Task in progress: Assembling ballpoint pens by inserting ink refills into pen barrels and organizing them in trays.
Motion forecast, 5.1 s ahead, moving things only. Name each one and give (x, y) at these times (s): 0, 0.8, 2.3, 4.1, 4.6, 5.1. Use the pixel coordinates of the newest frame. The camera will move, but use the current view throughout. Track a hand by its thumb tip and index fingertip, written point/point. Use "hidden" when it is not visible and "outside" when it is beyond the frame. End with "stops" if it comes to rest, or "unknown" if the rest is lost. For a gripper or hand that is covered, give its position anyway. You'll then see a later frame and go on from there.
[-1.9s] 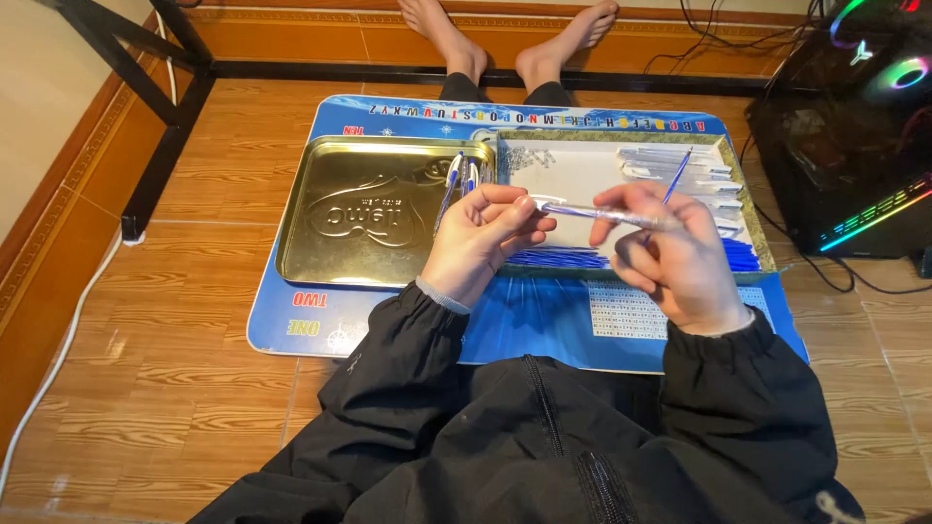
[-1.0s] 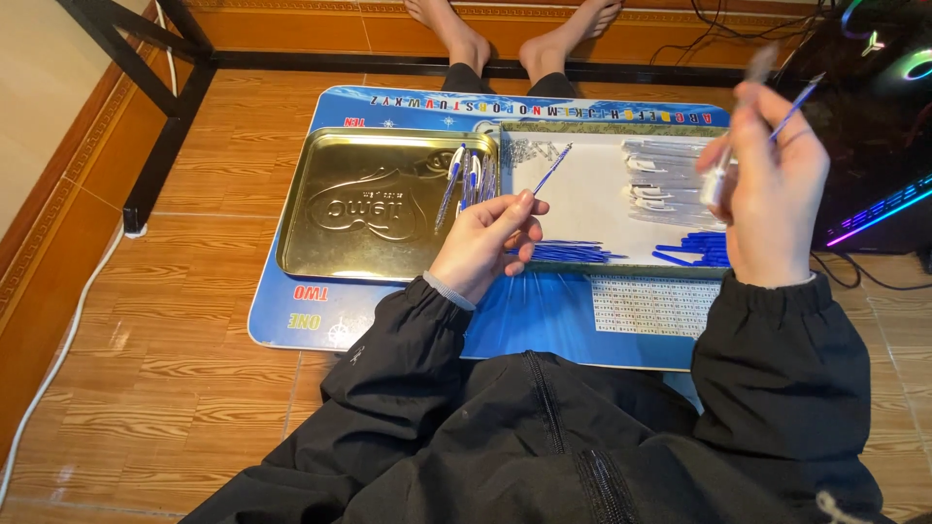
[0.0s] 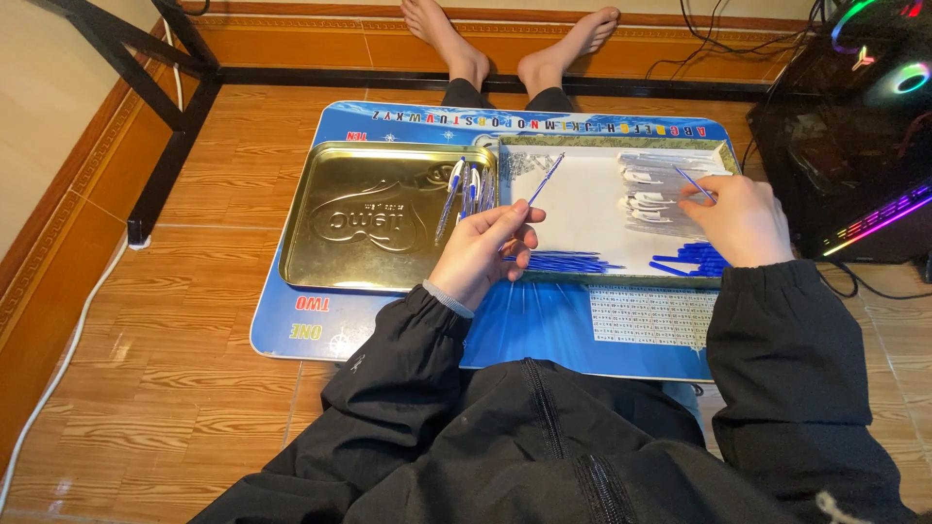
blue ink refill used as a poking tool: (696, 183) (660, 160) (539, 131) hidden hidden hidden
blue ink refill: (542, 183) (555, 190) (521, 229) hidden hidden hidden
clear pen barrel with white clip: hidden hidden hidden (460, 194) (458, 189) (446, 143)
left hand: (520, 205)/(542, 218) (533, 214)/(544, 218) (509, 205)/(513, 205) (454, 188)/(458, 181) (463, 196)/(457, 179) (439, 167)/(436, 139)
right hand: (688, 208)/(689, 198) (638, 178)/(629, 171) (524, 150)/(516, 145) unknown

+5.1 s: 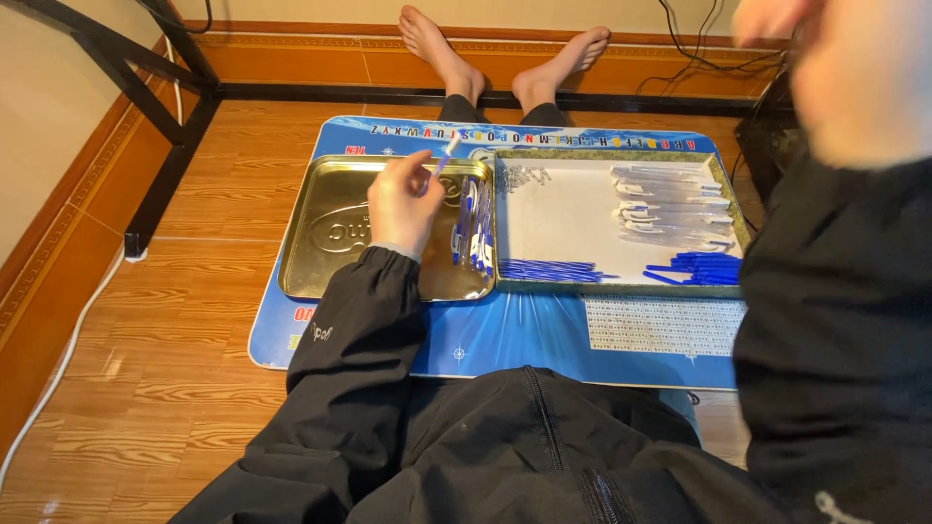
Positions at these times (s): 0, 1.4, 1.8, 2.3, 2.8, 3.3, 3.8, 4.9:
blue ink refill used as a poking tool: hidden (590, 231) (593, 204) (624, 176) (648, 172) (782, 193) (733, 241) (616, 231)
clear pen barrel with white clip: (441, 162) (522, 217) (537, 214) (538, 211) (549, 223) (540, 205) (525, 191) (540, 234)
blue pen plunger: hidden (506, 161) (528, 169) (568, 182) (589, 197) (727, 224) (707, 261) hidden
left hand: (435, 184)/(431, 158) (519, 201)/(517, 189) (543, 213)/(536, 200) (554, 222)/(538, 210) (559, 235)/(550, 225) (541, 218)/(545, 210) (527, 207)/(530, 198) (514, 197)/(515, 187)

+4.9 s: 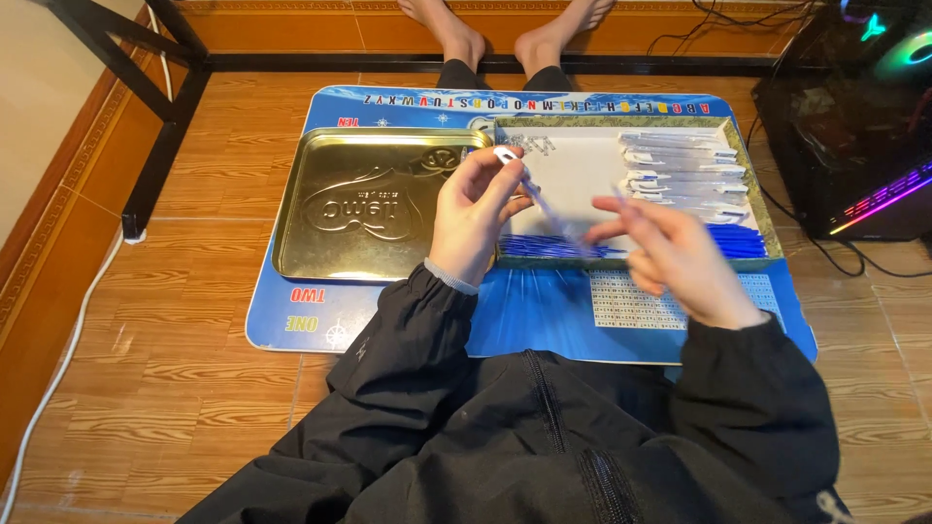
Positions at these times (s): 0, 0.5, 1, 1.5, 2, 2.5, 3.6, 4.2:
blue ink refill used as a poking tool: (623, 198) (634, 143) (801, 41) (708, 137) (706, 162) (692, 161) (595, 99) (521, 105)
clear pen barrel with white clip: (542, 204) (603, 147) (738, 48) (675, 166) (675, 169) hidden hidden hidden
blue ink refill: hidden (579, 174) (584, 165) (577, 154) (562, 157) (561, 166) (549, 244) hidden
left hand: (514, 164)/(515, 153) (559, 206)/(552, 190) (548, 211)/(555, 202) (543, 204)/(549, 199) (538, 201)/(543, 198) (535, 210)/(537, 205) (522, 241)/(524, 241) (549, 251)/(548, 242)
right hand: (632, 208)/(597, 202) (603, 151)/(589, 147) (740, 61)/(730, 48) (688, 168)/(667, 152) (701, 190)/(702, 179) (685, 181)/(685, 162) (568, 119)/(566, 125) (500, 129)/(505, 138)

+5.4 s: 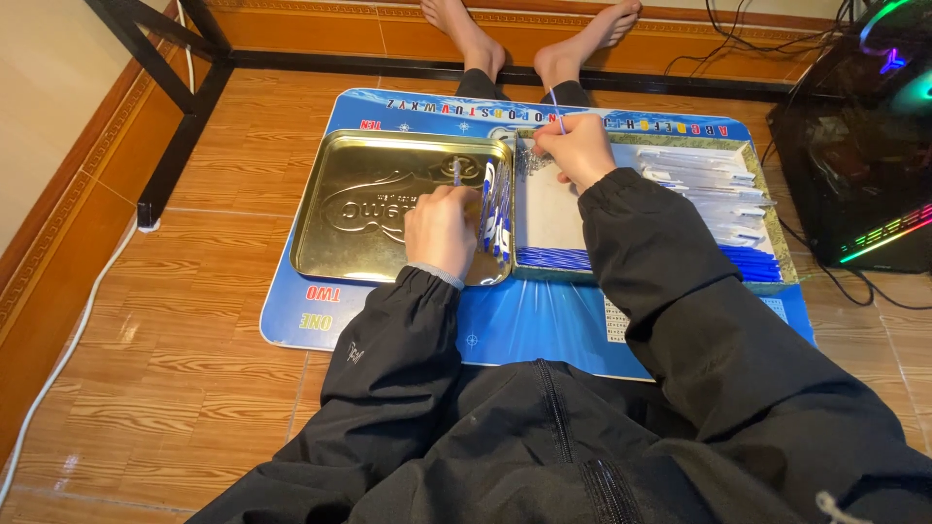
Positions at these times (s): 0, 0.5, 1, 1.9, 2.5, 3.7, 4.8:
blue ink refill used as a poking tool: (558, 114) (678, 91) (736, 131) (609, 199) (603, 213) (627, 178) (763, 213)
clear pen barrel with white clip: (457, 182) (460, 189) (499, 155) (517, 165) (544, 203) (558, 195) (498, 193)
blue pen plunger: hidden hidden (460, 113) (533, 131) (513, 126) (591, 166) (730, 252)
left hand: (468, 220)/(476, 201) (450, 211)/(443, 177) (504, 149)/(481, 94) (530, 158)/(548, 164) (546, 172)/(534, 152) (583, 205)/(561, 183) (498, 161)/(517, 143)
right hand: (542, 143)/(534, 137) (641, 119)/(635, 109) (710, 127)/(669, 131) (600, 187)/(578, 180) (584, 197)/(558, 178) (605, 193)/(587, 182) (731, 223)/(728, 208)

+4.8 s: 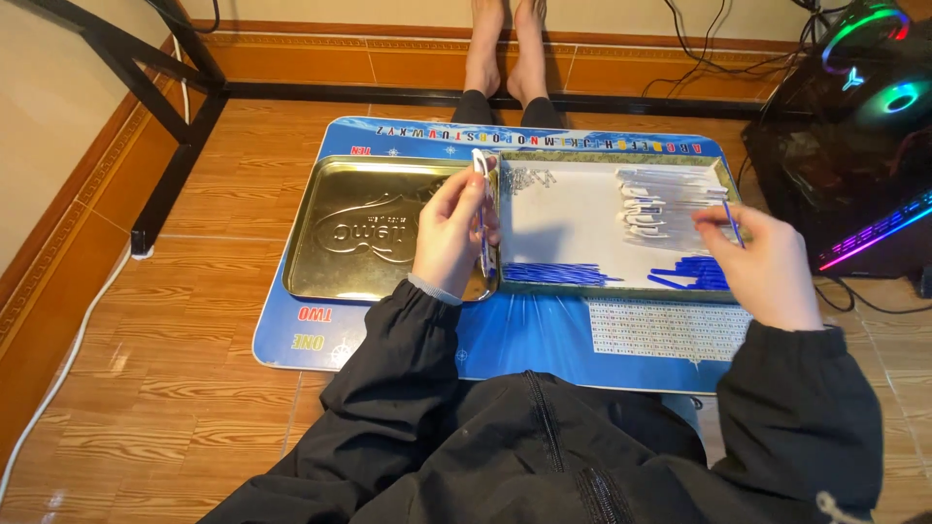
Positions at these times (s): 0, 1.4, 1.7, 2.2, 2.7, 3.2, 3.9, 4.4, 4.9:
blue ink refill used as a poking tool: (732, 224) (632, 220) (633, 188) (790, 112) (654, 170) (666, 174) (627, 156) (584, 129) (538, 144)
clear pen barrel with white clip: (482, 211) (548, 219) (581, 182) (723, 104) (660, 173) (659, 171) hidden hidden hidden
blue ink refill: hidden (559, 224) (551, 204) (556, 194) (549, 187) (552, 190) (553, 186) (556, 262) hidden
left hand: (481, 181)/(498, 164) (517, 200)/(512, 180) (539, 221)/(532, 209) (528, 217)/(540, 217) (521, 213)/(534, 214) (524, 213)/(537, 216) (532, 211)/(537, 204) (536, 261)/(543, 262) (545, 261)/(550, 258)
right hand: (703, 234)/(700, 220) (600, 231)/(579, 207) (583, 194)/(573, 174) (718, 115)/(709, 104) (652, 181)/(654, 169) (665, 187)/(668, 176) (571, 166)/(559, 164) (545, 154)/(544, 162) (512, 170)/(515, 175)

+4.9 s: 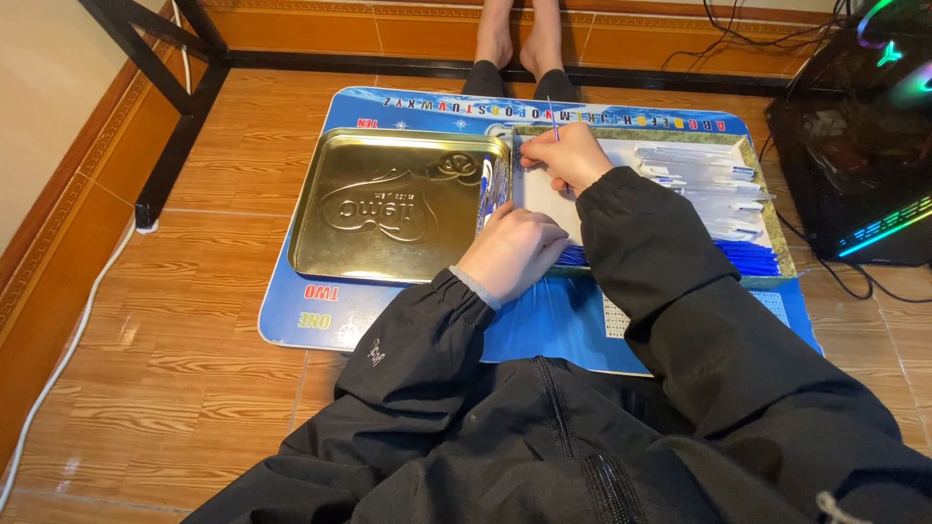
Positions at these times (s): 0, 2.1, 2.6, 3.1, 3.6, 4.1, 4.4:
blue ink refill used as a poking tool: (553, 122) hidden (650, 170) (656, 178) (653, 174) (604, 157) (590, 173)
clear pen with white clip and blue plunger: hidden hidden (478, 196) (469, 181) (469, 187) (508, 144) (514, 172)
left hand: (559, 246)/(564, 243) (468, 175)/(459, 166) (486, 189)/(477, 168) (469, 190)/(464, 174) (463, 199)/(456, 196) (506, 157)/(506, 146) (523, 159)/(519, 145)

